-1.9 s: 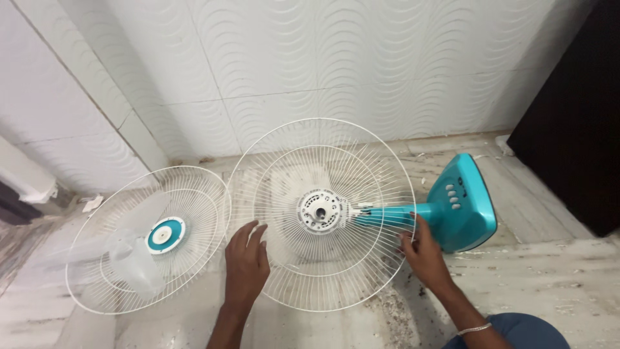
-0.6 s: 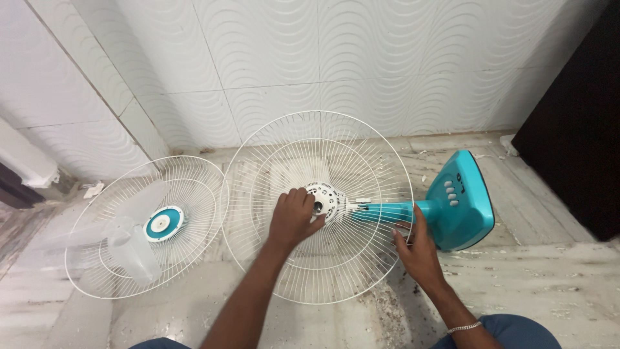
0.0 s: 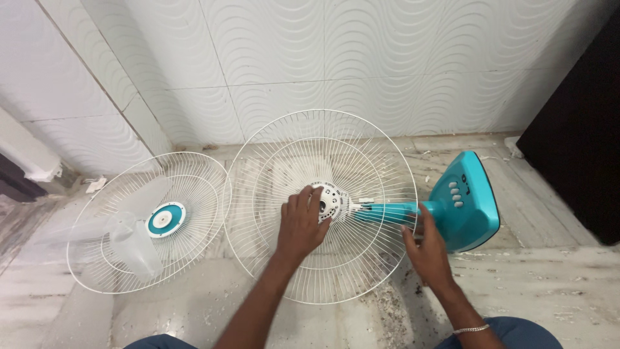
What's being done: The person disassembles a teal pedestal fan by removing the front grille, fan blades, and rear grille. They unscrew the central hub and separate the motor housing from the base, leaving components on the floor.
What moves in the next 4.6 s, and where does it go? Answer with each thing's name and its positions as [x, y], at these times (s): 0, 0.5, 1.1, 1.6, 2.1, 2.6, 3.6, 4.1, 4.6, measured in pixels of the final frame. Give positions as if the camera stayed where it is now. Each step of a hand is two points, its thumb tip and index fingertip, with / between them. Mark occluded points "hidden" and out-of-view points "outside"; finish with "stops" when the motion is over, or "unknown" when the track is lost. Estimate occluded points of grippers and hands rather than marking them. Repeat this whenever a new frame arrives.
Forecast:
left hand: [329, 220]/[319, 190] [312, 216]/[319, 201] [335, 214]/[314, 206] [329, 222]/[326, 187] [318, 211]/[324, 197] [335, 210]/[314, 196] [327, 212]/[323, 199] [335, 201]/[311, 196] [320, 224]/[332, 192]

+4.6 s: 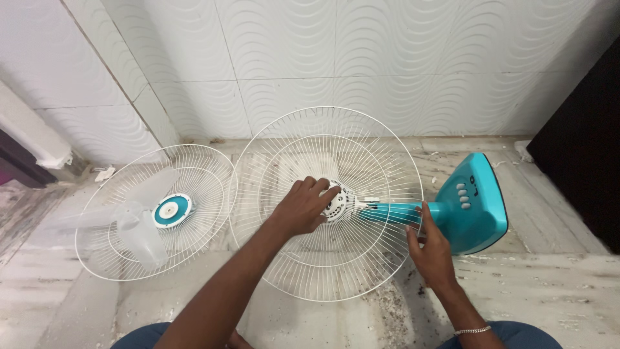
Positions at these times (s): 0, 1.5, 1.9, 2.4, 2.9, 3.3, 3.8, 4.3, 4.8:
left hand: [323, 221]/[337, 190] [319, 211]/[328, 194] [336, 217]/[320, 198] [335, 216]/[321, 188] [331, 209]/[324, 196] [340, 201]/[317, 200] [329, 216]/[331, 189] [339, 206]/[328, 193] [337, 203]/[319, 197]

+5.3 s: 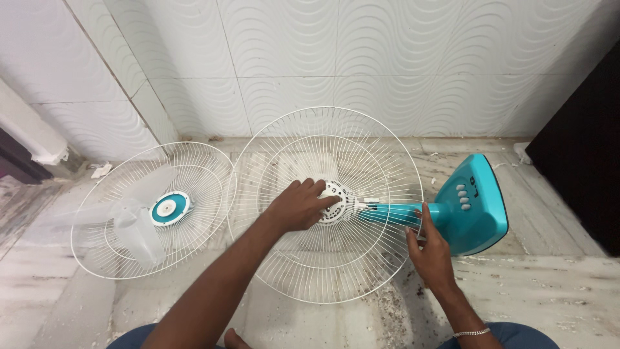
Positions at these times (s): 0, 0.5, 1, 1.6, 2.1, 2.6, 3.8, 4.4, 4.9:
left hand: [319, 218]/[337, 198] [333, 212]/[332, 196] [339, 206]/[329, 194] [322, 213]/[337, 197] [343, 211]/[322, 196] [334, 213]/[332, 187] [341, 214]/[325, 190] [334, 215]/[323, 200] [340, 200]/[314, 205]

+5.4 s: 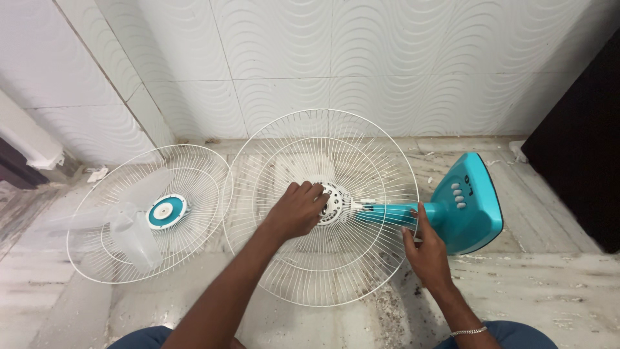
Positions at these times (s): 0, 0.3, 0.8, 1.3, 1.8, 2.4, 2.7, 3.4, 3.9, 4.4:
left hand: [317, 215]/[325, 196] [329, 215]/[313, 200] [335, 207]/[313, 214] [318, 221]/[319, 199] [334, 211]/[314, 205] [321, 219]/[320, 184] [319, 213]/[328, 188] [326, 214]/[328, 190] [330, 214]/[321, 194] [320, 210]/[321, 198]

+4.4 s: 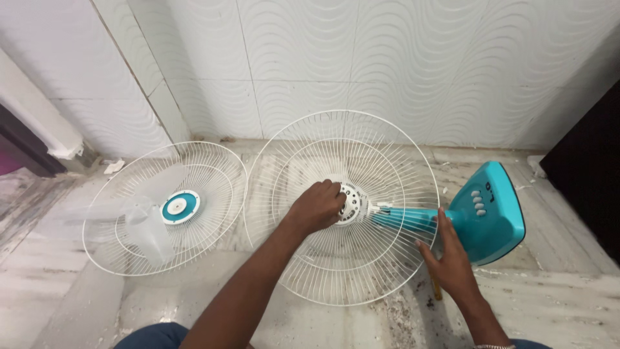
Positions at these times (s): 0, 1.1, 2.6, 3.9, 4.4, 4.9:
white plastic ring nut: [342, 206] [342, 203] [339, 203] [340, 208] [338, 224] [340, 216]
left hand: [336, 212]/[339, 200] [337, 217]/[337, 201] [354, 204]/[333, 212] [351, 222]/[331, 197] [348, 234]/[336, 209] [350, 227]/[339, 205]
right hand: [417, 244]/[442, 208] [418, 242]/[442, 208] [417, 242]/[443, 207] [420, 243]/[443, 207] [423, 241]/[442, 209] [432, 235]/[437, 220]

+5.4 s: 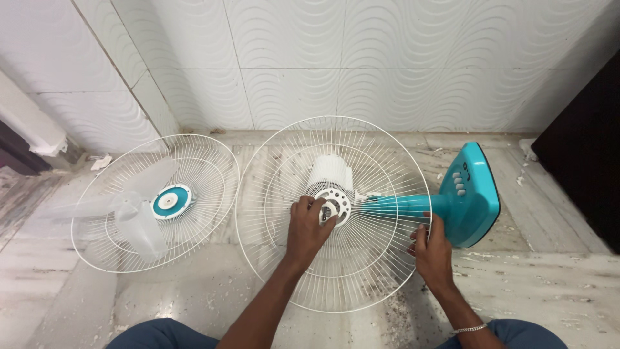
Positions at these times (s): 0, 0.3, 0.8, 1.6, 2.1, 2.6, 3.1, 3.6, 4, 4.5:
white plastic ring nut: [327, 209] [320, 219] [311, 213] [288, 212] [313, 224] [331, 229] [376, 216] [482, 192] [565, 204] [561, 234]
left hand: [335, 220]/[325, 201] [330, 225]/[318, 208] [320, 220]/[309, 202] [274, 214]/[280, 201] [297, 225]/[308, 211] [312, 232]/[320, 221] [308, 230]/[309, 217] [299, 226]/[295, 207] stops
right hand: [420, 227]/[423, 213] [418, 227]/[421, 213] [416, 227]/[421, 216] [400, 236]/[413, 213] [328, 247]/[328, 220] [334, 253]/[333, 232] [376, 237]/[379, 218] [474, 215]/[485, 202] [554, 215]/[564, 208] [552, 242]/[564, 237]

